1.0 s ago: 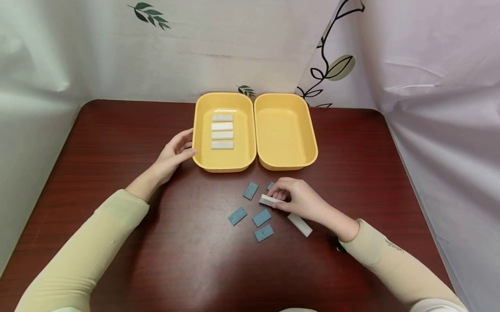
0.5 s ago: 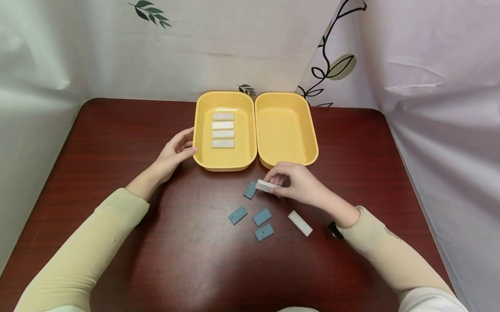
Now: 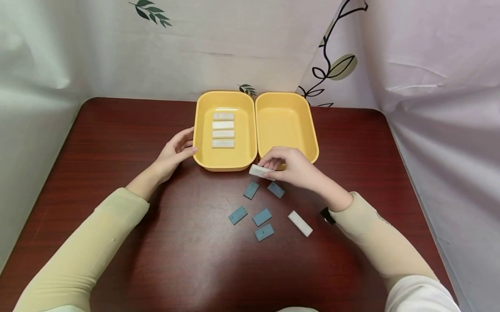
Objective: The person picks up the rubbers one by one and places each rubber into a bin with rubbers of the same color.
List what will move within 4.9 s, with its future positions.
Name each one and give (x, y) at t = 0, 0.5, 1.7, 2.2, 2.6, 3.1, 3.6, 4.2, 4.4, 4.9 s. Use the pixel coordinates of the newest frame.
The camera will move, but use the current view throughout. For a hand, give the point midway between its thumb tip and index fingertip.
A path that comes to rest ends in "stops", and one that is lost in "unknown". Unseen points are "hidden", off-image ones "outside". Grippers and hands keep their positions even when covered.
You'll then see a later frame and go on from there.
white rubber: (261, 172) (253, 164) (231, 153) (227, 152) stops
right hand: (259, 171) (250, 162) (226, 150) (221, 150) (219, 151) stops

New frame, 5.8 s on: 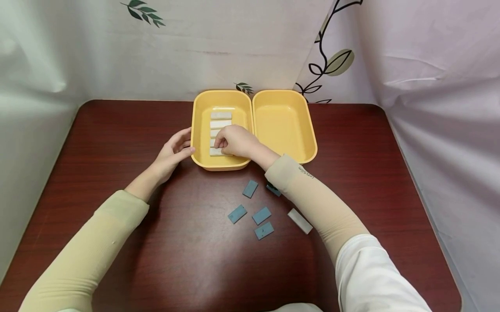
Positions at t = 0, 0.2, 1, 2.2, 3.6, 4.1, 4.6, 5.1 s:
right hand: (215, 149) (215, 150) (214, 152) (214, 138) (257, 172) (271, 183) (282, 195) (289, 207)

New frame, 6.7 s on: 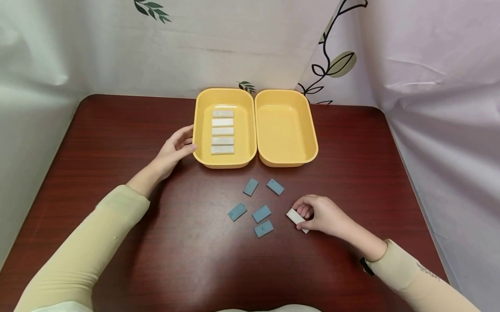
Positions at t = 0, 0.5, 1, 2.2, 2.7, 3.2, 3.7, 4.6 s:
white rubber: (298, 220) (297, 221) (291, 215) (263, 181) (256, 172) (248, 162) (238, 154) (227, 155)
right hand: (295, 221) (294, 223) (286, 213) (258, 180) (250, 171) (242, 159) (231, 150) (220, 153)

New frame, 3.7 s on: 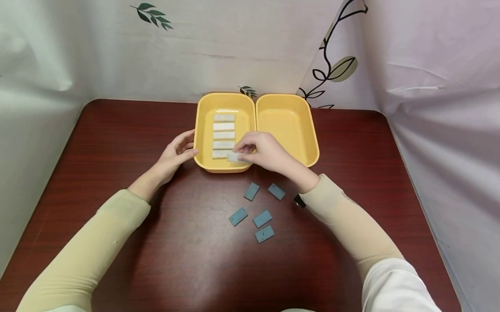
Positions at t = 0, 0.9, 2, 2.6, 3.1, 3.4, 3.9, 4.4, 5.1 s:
white rubber: (238, 158) (228, 159) (224, 163) stops
right hand: (231, 154) (221, 157) (215, 162) (215, 162) (217, 161) (217, 161) (216, 162) (215, 157) (230, 146)

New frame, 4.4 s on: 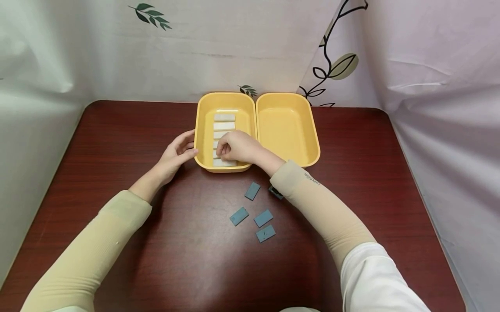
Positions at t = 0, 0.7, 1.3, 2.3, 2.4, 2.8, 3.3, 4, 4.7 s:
right hand: (216, 157) (230, 146) (269, 130) (317, 125) (318, 126) (317, 128) (313, 133) (311, 136) (310, 138)

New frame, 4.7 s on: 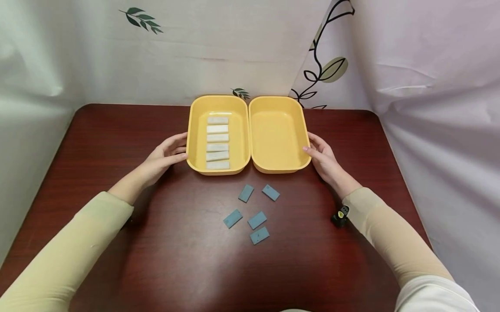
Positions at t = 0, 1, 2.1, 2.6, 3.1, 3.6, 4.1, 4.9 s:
left hand: (182, 143) (189, 185) (227, 212) (231, 216) (231, 221) stops

